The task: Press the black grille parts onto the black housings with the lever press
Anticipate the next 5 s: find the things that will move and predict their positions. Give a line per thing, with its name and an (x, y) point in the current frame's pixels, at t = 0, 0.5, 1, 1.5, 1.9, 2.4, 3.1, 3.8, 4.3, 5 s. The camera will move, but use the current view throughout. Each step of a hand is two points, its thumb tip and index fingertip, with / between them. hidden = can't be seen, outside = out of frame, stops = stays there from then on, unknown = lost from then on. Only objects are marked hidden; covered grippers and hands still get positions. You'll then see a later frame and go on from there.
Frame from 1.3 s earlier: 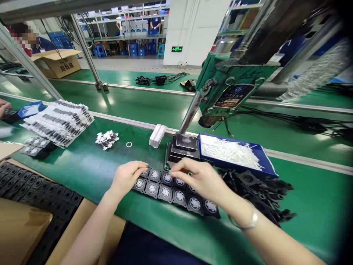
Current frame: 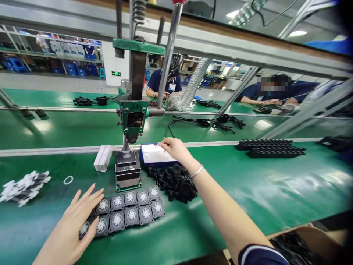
small white pin: hidden hidden hidden hidden (165, 153) (126, 187) (118, 197) (119, 196) hidden hidden
small white pin: hidden hidden hidden (179, 142) (181, 148) (148, 192) (129, 193) (134, 190) hidden hidden
left hand: (96, 218)/(105, 195) (154, 163)/(157, 156) (159, 152)/(155, 149) (165, 153)/(161, 152) (168, 153)/(166, 154) (127, 183)/(125, 185) (116, 195)/(115, 198) (116, 196)/(116, 198) (129, 236)/(126, 187) (128, 230)/(132, 193)
right hand: (159, 144)/(161, 150) (168, 145)/(171, 143) (176, 137)/(177, 139) (176, 141)/(179, 144) (181, 145)/(180, 147) (152, 188)/(146, 189) (130, 193)/(127, 195) (136, 190)/(135, 193) (135, 195)/(126, 190) (153, 160)/(150, 158)

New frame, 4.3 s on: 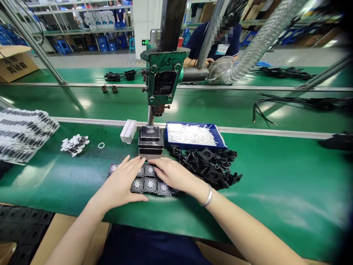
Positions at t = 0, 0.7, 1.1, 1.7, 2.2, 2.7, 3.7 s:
small white pin: hidden hidden (173, 135) (184, 166) (174, 169) hidden hidden
left hand: (146, 199)/(146, 160) (146, 194)/(151, 166) (171, 151)/(175, 146) (177, 139)/(176, 138) (167, 163)/(166, 166) (163, 166)/(163, 171) (171, 143)/(177, 143)
right hand: (154, 169)/(146, 163) (177, 139)/(174, 137) (175, 135)/(175, 137) (189, 159)/(186, 161) (175, 169)/(178, 169) (172, 168)/(179, 166) (178, 185)/(176, 164)

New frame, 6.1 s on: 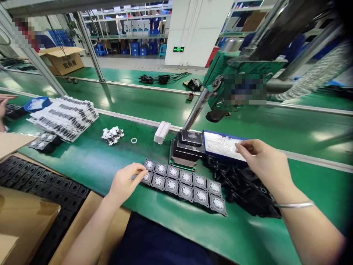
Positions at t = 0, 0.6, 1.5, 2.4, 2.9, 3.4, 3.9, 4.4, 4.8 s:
small white pin: (237, 149) (161, 177) (161, 177) (174, 180) hidden hidden hidden hidden hidden
small white pin: hidden hidden hidden hidden hidden hidden (225, 144) (197, 185) (190, 191)
left hand: (145, 171)/(145, 172) (146, 173)/(148, 173) (149, 176)/(153, 165) (162, 177)/(164, 174) (163, 177)/(162, 174) (163, 178)/(161, 173) (161, 175)/(160, 173) (161, 176)/(160, 173) (163, 181)/(166, 172)
right hand: (236, 145)/(238, 149) (161, 176)/(162, 179) (163, 176)/(163, 180) (175, 181)/(175, 183) (176, 186)/(176, 183) (219, 146)/(218, 147) (227, 142)/(226, 143) (201, 184)/(196, 184) (188, 191)/(192, 190)

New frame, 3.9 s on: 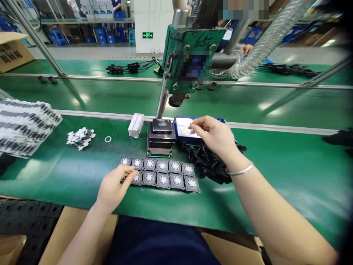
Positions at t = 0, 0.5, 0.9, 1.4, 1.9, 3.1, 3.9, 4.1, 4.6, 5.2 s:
small white pin: (190, 128) (168, 174) (164, 181) hidden hidden hidden hidden hidden hidden hidden
small white pin: hidden hidden hidden hidden (195, 117) (190, 180) (194, 175) (194, 176) hidden hidden
left hand: (135, 172)/(134, 170) (135, 174)/(134, 170) (138, 178)/(139, 168) (135, 175)/(137, 173) (131, 175)/(135, 163) (177, 175)/(184, 162) (189, 174)/(183, 176) (190, 175)/(184, 178) (169, 171)/(173, 162) (143, 182)/(139, 154)
right hand: (191, 126)/(191, 127) (171, 173)/(168, 174) (162, 182)/(166, 179) (185, 131)/(185, 133) (199, 111)/(193, 114) (189, 171)/(184, 172) (200, 175)/(201, 177) (198, 175)/(201, 177) (198, 177)/(201, 180) (194, 199)/(201, 157)

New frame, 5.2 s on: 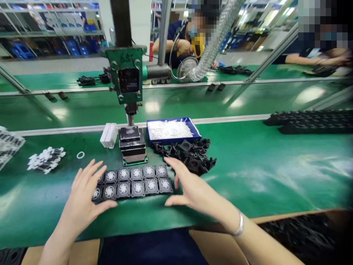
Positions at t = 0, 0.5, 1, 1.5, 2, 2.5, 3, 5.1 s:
block of black housings with white impellers: (131, 183) (123, 183) (102, 183) (88, 187) stops
black housing with white impeller: (165, 185) (153, 185) (129, 185) (135, 190) (148, 204) (149, 205) (145, 206) (127, 131)
black housing with white impeller: (162, 171) (150, 170) (128, 170) stops
black plastic grille part: hidden hidden hidden (166, 172) (157, 191) (155, 186) (143, 202) (127, 123)
press lever with red knob: (164, 31) (164, 31) (164, 31) (164, 31) (164, 31) hidden hidden (224, 39)
left hand: (116, 195)/(109, 167) (108, 199)/(104, 173) (105, 195)/(96, 168) (137, 193)/(141, 178) (152, 211)/(145, 186) (154, 215)/(144, 188) (152, 212)/(144, 188) (132, 130)/(128, 121)
right hand: (166, 201)/(168, 158) (142, 196)/(143, 161) (157, 165)/(158, 157) (168, 173)/(162, 170) (165, 195)/(162, 183) (159, 188)/(158, 185) (149, 209)/(145, 202) unknown

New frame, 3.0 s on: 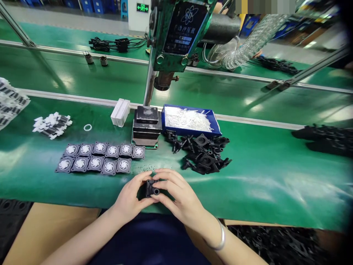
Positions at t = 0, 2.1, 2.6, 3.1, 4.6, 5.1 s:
black housing with white impeller: (150, 191) (147, 108) (156, 129) (202, 157) (292, 161) (292, 161)
black plastic grille part: (153, 188) (148, 99) (158, 120) (202, 151) (296, 157) (296, 157)
left hand: (155, 197)/(151, 173) (152, 108)/(146, 96) (161, 132)/(157, 116) (188, 163)/(191, 144) (174, 101)/(159, 78) (179, 83)/(156, 82)

